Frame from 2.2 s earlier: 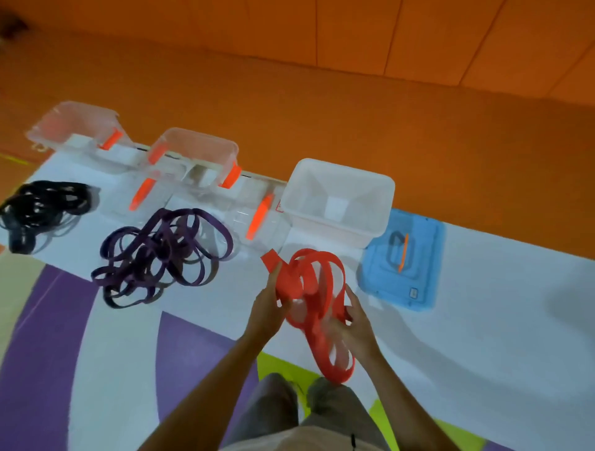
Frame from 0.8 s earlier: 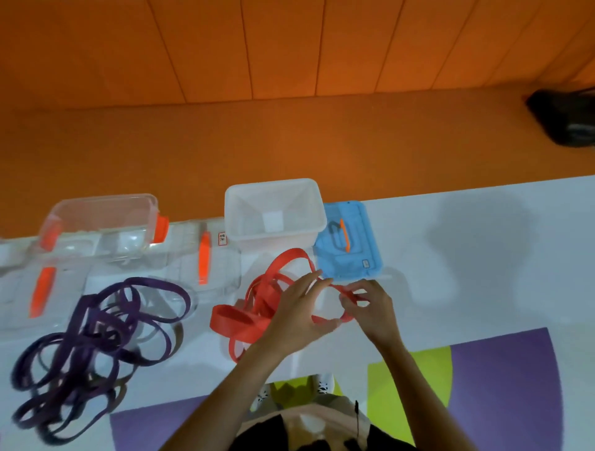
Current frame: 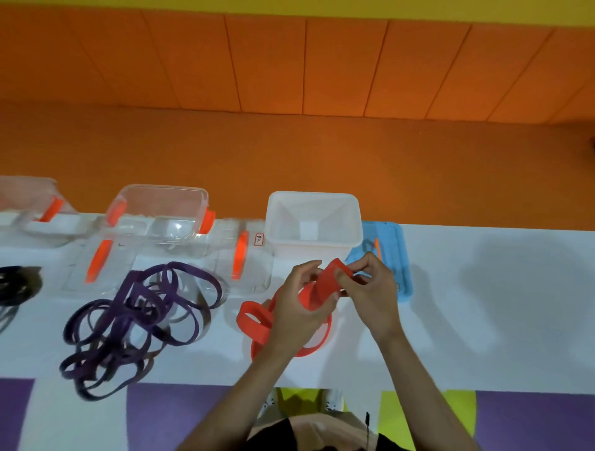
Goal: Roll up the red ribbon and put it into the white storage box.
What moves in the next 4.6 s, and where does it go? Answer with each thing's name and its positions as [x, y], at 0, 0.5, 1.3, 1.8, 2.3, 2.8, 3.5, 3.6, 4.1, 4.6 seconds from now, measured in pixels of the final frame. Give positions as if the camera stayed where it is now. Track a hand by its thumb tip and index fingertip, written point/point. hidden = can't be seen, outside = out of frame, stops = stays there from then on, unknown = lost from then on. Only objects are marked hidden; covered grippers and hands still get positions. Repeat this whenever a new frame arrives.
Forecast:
red ribbon: [314, 299] [315, 287] [305, 296] [307, 291] [297, 306] [301, 294] [306, 289] [307, 289] [305, 289] [303, 279]
left hand: [336, 288]/[320, 262] [328, 277]/[320, 265] [324, 270]/[326, 254] [325, 258]/[323, 240] [322, 253]/[326, 237] [320, 252]/[316, 239] [332, 253]/[319, 228] [328, 251]/[319, 228] [329, 256]/[326, 233] [327, 247]/[315, 226]
right hand: [337, 273]/[348, 278] [335, 262]/[344, 266] [327, 264]/[322, 260] [336, 259]/[330, 241] [332, 256]/[339, 237] [335, 253]/[335, 237] [335, 233]/[332, 218] [339, 233]/[329, 218] [335, 248]/[333, 228] [338, 239]/[337, 213]

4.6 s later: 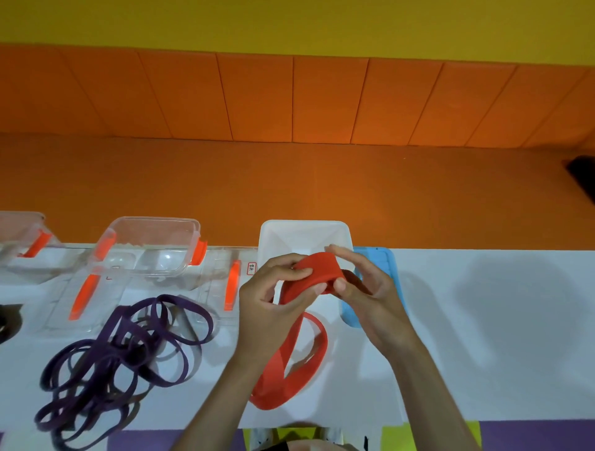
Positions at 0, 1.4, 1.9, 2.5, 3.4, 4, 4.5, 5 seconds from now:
red ribbon: [297, 316] [327, 266] [330, 251] [329, 265] [331, 273] [336, 268] [339, 266] [341, 252]
left hand: [320, 283]/[308, 262] [336, 268]/[319, 230] [332, 258]/[324, 226] [334, 261]/[319, 231] [335, 269]/[325, 245] [331, 273]/[323, 232] [333, 271]/[325, 231] [334, 253]/[317, 216]
right hand: [330, 275]/[328, 247] [350, 243]/[356, 225] [357, 242]/[361, 222] [344, 267]/[357, 251] [346, 273]/[365, 262] [358, 254]/[363, 231] [362, 263]/[371, 236] [365, 250]/[387, 241]

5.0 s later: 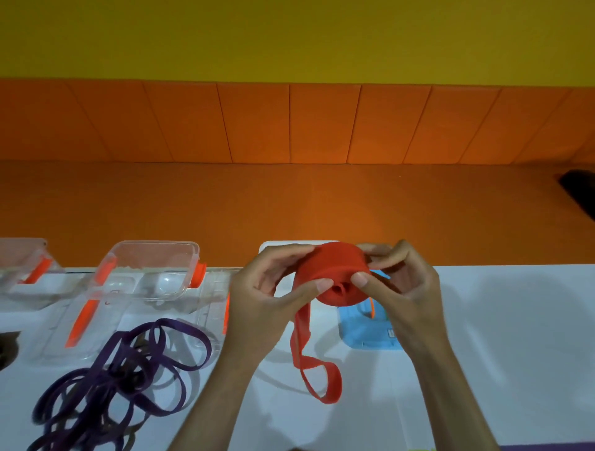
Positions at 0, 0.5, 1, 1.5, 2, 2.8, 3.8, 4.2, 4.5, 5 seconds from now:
red ribbon: [333, 275] [333, 270] [338, 264] [341, 266] [338, 270] [333, 269] [315, 281] [322, 279] [330, 275] [328, 281]
left hand: [326, 276]/[309, 241] [326, 271]/[308, 236] [328, 268]/[318, 238] [330, 273]/[321, 234] [325, 276]/[313, 239] [321, 275]/[304, 241] [306, 283]/[292, 246] [313, 279]/[298, 244] [313, 278]/[303, 243] [317, 278]/[304, 247]
right hand: [356, 272]/[376, 263] [346, 261]/[366, 251] [350, 247]/[371, 238] [358, 246]/[366, 228] [361, 251]/[365, 240] [351, 254]/[357, 225] [330, 276]/[350, 261] [339, 270]/[357, 257] [349, 262]/[355, 241] [335, 272]/[358, 251]

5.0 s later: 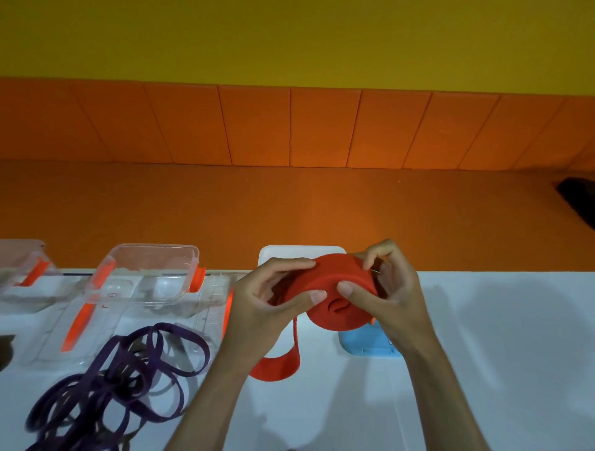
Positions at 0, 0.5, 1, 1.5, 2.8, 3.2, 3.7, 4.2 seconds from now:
red ribbon: [333, 291] [333, 284] [329, 287] [322, 296] [232, 340] [253, 314] [295, 266] [305, 274]
left hand: [322, 288]/[309, 256] [321, 284]/[310, 254] [314, 287]/[305, 254] [306, 298]/[297, 260] [211, 328]/[206, 310] [230, 318]/[214, 300] [273, 266]/[265, 263] [294, 264]/[288, 265]
right hand: [340, 282]/[363, 261] [346, 269]/[360, 246] [341, 274]/[356, 257] [327, 273]/[341, 259] [238, 314]/[258, 301] [269, 287]/[269, 281] [310, 255]/[312, 251] [319, 269]/[326, 268]

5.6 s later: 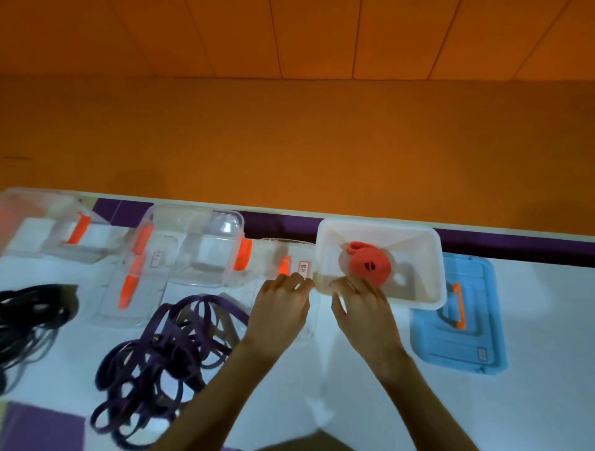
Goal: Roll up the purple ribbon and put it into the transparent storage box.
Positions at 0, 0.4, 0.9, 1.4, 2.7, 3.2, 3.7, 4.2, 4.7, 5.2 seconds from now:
purple ribbon: [163, 363] [174, 356] [203, 352] [187, 353] [127, 352] [137, 336] [115, 344] [150, 342] [142, 358] [126, 367]
left hand: [303, 295]/[309, 287] [169, 357]/[182, 351] [137, 384]/[140, 355] [139, 373]/[137, 352] [130, 374]/[149, 300] [87, 292]/[59, 324] [49, 303]/[60, 304] [103, 348]/[109, 294] [81, 355]/[82, 334] [18, 376]/[5, 361]
right hand: [341, 297]/[337, 289] [240, 376]/[243, 356] [220, 368]/[223, 362] [158, 370]/[143, 383] outside/[3, 321] [157, 321]/[166, 295] [131, 331]/[133, 317] [129, 324]/[140, 319] [85, 346]/[85, 334] [44, 360]/[60, 345]

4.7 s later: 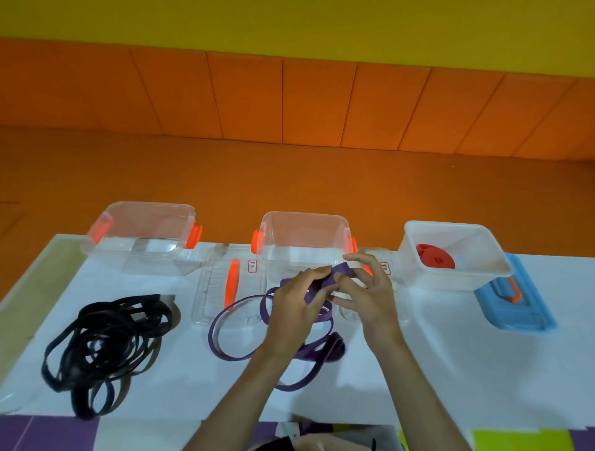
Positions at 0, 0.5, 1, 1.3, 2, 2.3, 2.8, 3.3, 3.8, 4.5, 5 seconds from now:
purple ribbon: [307, 325] [308, 327] [310, 326] [313, 324] [319, 318] [319, 316] [323, 312] [324, 311] [323, 311] [327, 302] [329, 294]
left hand: [329, 285]/[326, 269] [326, 280]/[318, 268] [325, 283]/[331, 269] [331, 277]/[324, 262] [331, 266]/[332, 252] [330, 265]/[329, 248] [336, 271]/[329, 248] [338, 263]/[338, 237] [342, 269]/[339, 255] [335, 269]/[332, 260] [334, 268]/[326, 248]
right hand: [335, 276]/[343, 262] [335, 272]/[325, 271] [342, 267]/[327, 271] [345, 265]/[338, 260] [342, 262]/[343, 247] [339, 267]/[342, 249] [344, 264]/[345, 251] [354, 261]/[352, 247] [340, 284]/[345, 260] [344, 274]/[343, 262] [347, 272]/[345, 259]

